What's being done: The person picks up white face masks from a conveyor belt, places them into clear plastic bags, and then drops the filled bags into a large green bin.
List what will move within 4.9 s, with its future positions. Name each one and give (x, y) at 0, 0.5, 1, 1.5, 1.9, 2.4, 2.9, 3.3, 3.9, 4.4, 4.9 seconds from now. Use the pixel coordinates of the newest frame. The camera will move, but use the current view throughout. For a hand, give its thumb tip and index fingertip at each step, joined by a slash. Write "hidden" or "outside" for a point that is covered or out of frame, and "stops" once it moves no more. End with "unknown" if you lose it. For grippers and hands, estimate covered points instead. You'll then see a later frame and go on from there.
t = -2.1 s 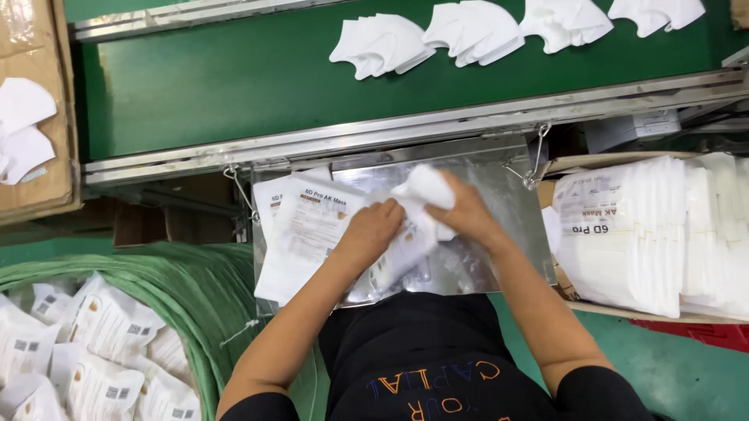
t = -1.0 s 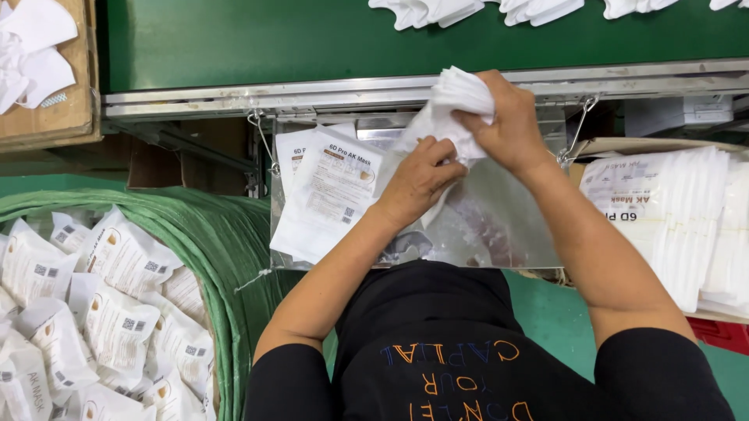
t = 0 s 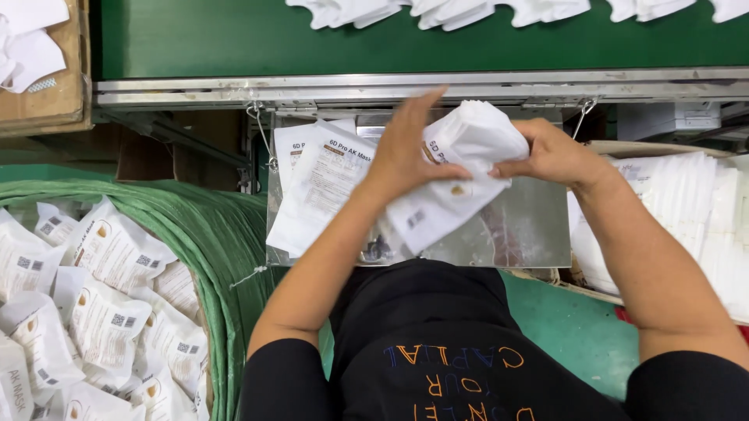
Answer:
printed plastic mask bag: (442, 187) (446, 201) (451, 216) (419, 202) (447, 186) (530, 146) stops
stack of white masks: (480, 134) (470, 173) hidden hidden hidden hidden hidden hidden hidden hidden hidden
stack of white masks: (349, 9) (349, 9) (349, 9) (349, 9) (349, 9) outside outside outside outside outside outside
left hand: (460, 174)/(446, 118) (465, 194)/(452, 160) (466, 174)/(463, 169) (427, 160)/(423, 157) (419, 120)/(419, 115) outside outside/(265, 10) (304, 10)/(303, 26) (408, 43)/(387, 25) (433, 98)/(436, 26) (392, 86)/(361, 44)
right hand: (494, 176)/(481, 151) (491, 192)/(477, 179) (479, 203)/(476, 203) (436, 182)/(439, 171) (501, 206)/(500, 204) outside outside (372, 16)/outside (405, 94)/(404, 58) (425, 87)/outside (508, 43)/(504, 31)

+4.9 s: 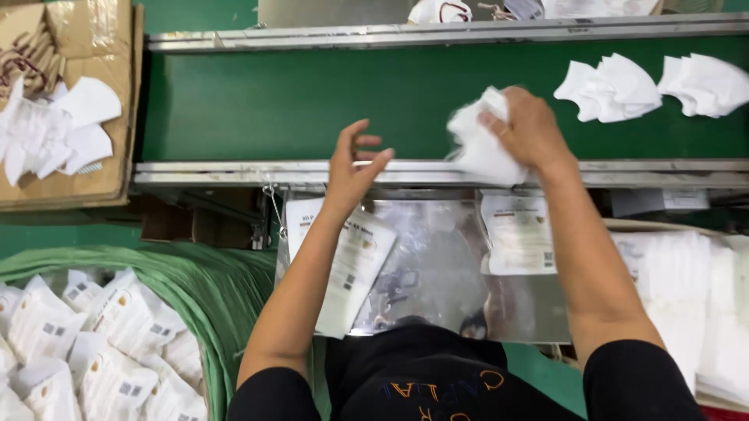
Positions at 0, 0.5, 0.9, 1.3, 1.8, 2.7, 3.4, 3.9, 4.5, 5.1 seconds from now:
printed plastic mask bag: (355, 263) (355, 263) (355, 263) (355, 263) (355, 263) (355, 263) (355, 263) (353, 258) (407, 270) (383, 250)
stack of white masks: (486, 138) (449, 250) (455, 243) (445, 243) (449, 261) (472, 217) (456, 246) (460, 214) (438, 209) (471, 206)
left hand: (394, 162)/(367, 125) (440, 268)/(440, 207) (451, 277)/(441, 208) (438, 271)/(444, 216) (445, 280)/(445, 230) (383, 228)/(382, 219) (443, 259)/(446, 226) (359, 213)/(358, 206) (408, 246)/(409, 237) (423, 240)/(430, 231)
right hand: (496, 129)/(493, 118) (439, 247)/(453, 220) (443, 266)/(472, 228) (430, 274)/(461, 213) (432, 276)/(454, 227) (473, 181)/(470, 168) (450, 264)/(462, 227) (474, 214)/(478, 194) (439, 222)/(443, 191) (484, 208)/(469, 174)

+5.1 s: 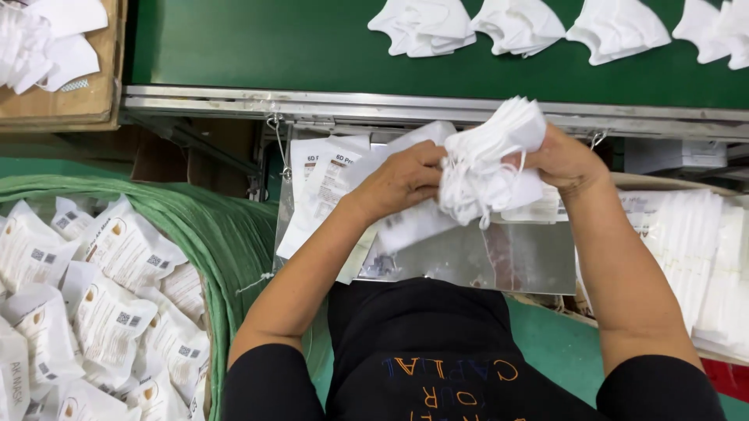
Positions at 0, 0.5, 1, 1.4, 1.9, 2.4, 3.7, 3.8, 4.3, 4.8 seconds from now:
printed plastic mask bag: (404, 193) (395, 190) (413, 190) (419, 175) (429, 195) (434, 223) (431, 228) (431, 222) (423, 216) (436, 168)
stack of white masks: (491, 158) (547, 187) (448, 146) (451, 117) (452, 141) (457, 196) hidden hidden hidden hidden
left hand: (437, 193)/(446, 184) (427, 191)/(428, 185) (446, 202)/(448, 195) (456, 180)/(457, 172) (428, 171)/(413, 138) (453, 205)/(445, 174) (436, 190)/(437, 180) (436, 190)/(437, 181) (429, 180)/(428, 174) (406, 119)/(402, 107)
right hand: (505, 161)/(490, 125) (498, 170)/(486, 124) (453, 161)/(447, 129) (457, 141)/(455, 99) (472, 173)/(459, 134) (473, 215)/(462, 197) (439, 201)/(439, 181) (437, 198)/(437, 185) (437, 191)/(446, 187) (504, 169)/(518, 159)

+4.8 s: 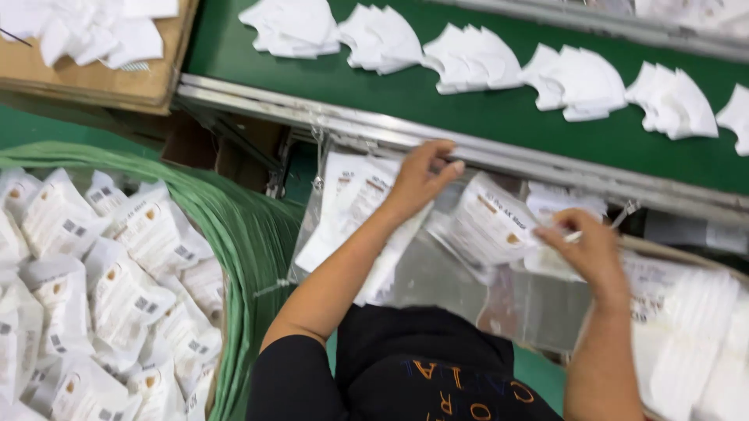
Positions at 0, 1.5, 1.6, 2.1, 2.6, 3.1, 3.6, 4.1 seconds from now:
printed plastic mask bag: (486, 225) (507, 225) stops
stack of white masks: (290, 26) (453, 67) (454, 68) (497, 67) (487, 74) (530, 21) (496, 78) (467, 65)
left hand: (454, 163)/(451, 150) (428, 76)/(420, 62) (435, 69)/(428, 68) (462, 108)/(482, 51) (467, 102)/(473, 57) (414, 39)/(412, 29) (467, 132)/(480, 69) (454, 128)/(474, 61)
right hand: (540, 231)/(553, 223) (531, 89)/(539, 76) (553, 56)/(554, 52) (457, 117)/(499, 34) (464, 100)/(479, 50) (560, 14)/(537, 12) (483, 109)/(509, 61) (442, 105)/(471, 62)

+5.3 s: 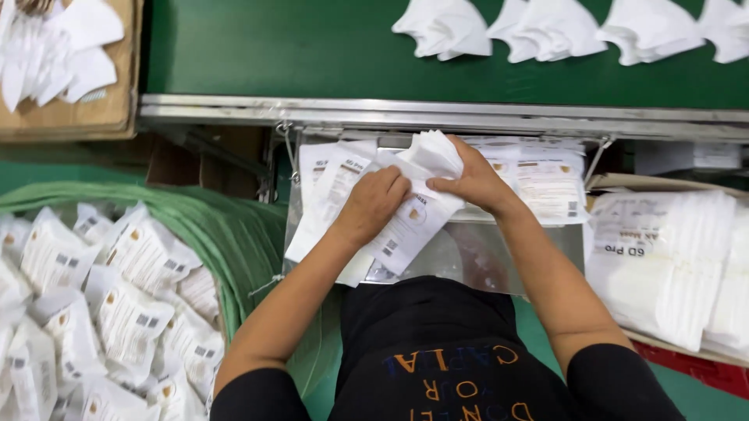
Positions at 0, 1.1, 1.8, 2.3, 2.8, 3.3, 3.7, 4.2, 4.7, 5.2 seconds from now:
printed plastic mask bag: (497, 175) (497, 175) (497, 175) (497, 175) (497, 175) (549, 191) (555, 188) stops
printed plastic mask bag: (412, 222) (407, 210) (418, 182) (437, 206) (427, 200) (480, 192) (476, 185) stops
stack of white masks: (431, 160) (448, 142) (441, 134) (448, 180) hidden hidden hidden hidden hidden hidden
stack of white masks: (442, 27) (442, 27) (442, 27) (442, 27) (442, 27) (442, 27) (442, 27) (345, 16) (336, 32) (423, 4)
left hand: (409, 195)/(403, 190) (431, 204)/(437, 197) (423, 171)/(405, 134) (453, 198)/(439, 169) (425, 175)/(420, 171) (459, 158)/(457, 160) (408, 85)/(400, 83) (359, 38)/(323, 46) (337, 49)/(327, 54) (437, 89)/(425, 18)
right hand: (426, 188)/(426, 146) (449, 154)/(447, 130) (458, 172)/(446, 151) (470, 203)/(450, 192) (427, 185)/(429, 175) (545, 191)/(543, 189) (632, 63)/(637, 41) (499, 39)/(510, 30) (394, 44)/(397, 24) (430, 88)/(448, 3)

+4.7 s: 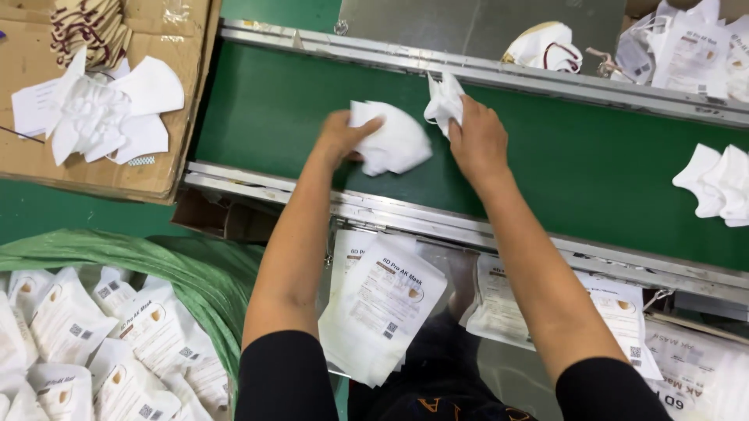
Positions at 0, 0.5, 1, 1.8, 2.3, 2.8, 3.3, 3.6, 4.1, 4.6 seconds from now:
printed plastic mask bag: (386, 306) (386, 306) (386, 306) (386, 306) (386, 306) (377, 338) (453, 368) (475, 374) (460, 365) (447, 326)
stack of white masks: (390, 137) (487, 161) (494, 160) (537, 177) (504, 215) (522, 273) (484, 301) (516, 307) (531, 326) (529, 322)
left hand: (381, 122)/(368, 121) (479, 187)/(479, 120) (486, 167)/(475, 110) (515, 203)/(537, 141) (475, 228)/(473, 180) (378, 272)/(384, 268) (428, 322)/(428, 317) (453, 333)/(454, 318) (478, 347)/(486, 341) (492, 321)/(495, 300)
right hand: (440, 131)/(447, 109) (474, 193)/(506, 109) (502, 147)/(513, 129) (523, 189)/(541, 147) (495, 225)/(500, 191) (526, 261)/(537, 234) (465, 301)/(476, 263) (497, 299)/(514, 266) (520, 303)/(512, 271) (519, 324)/(517, 259)

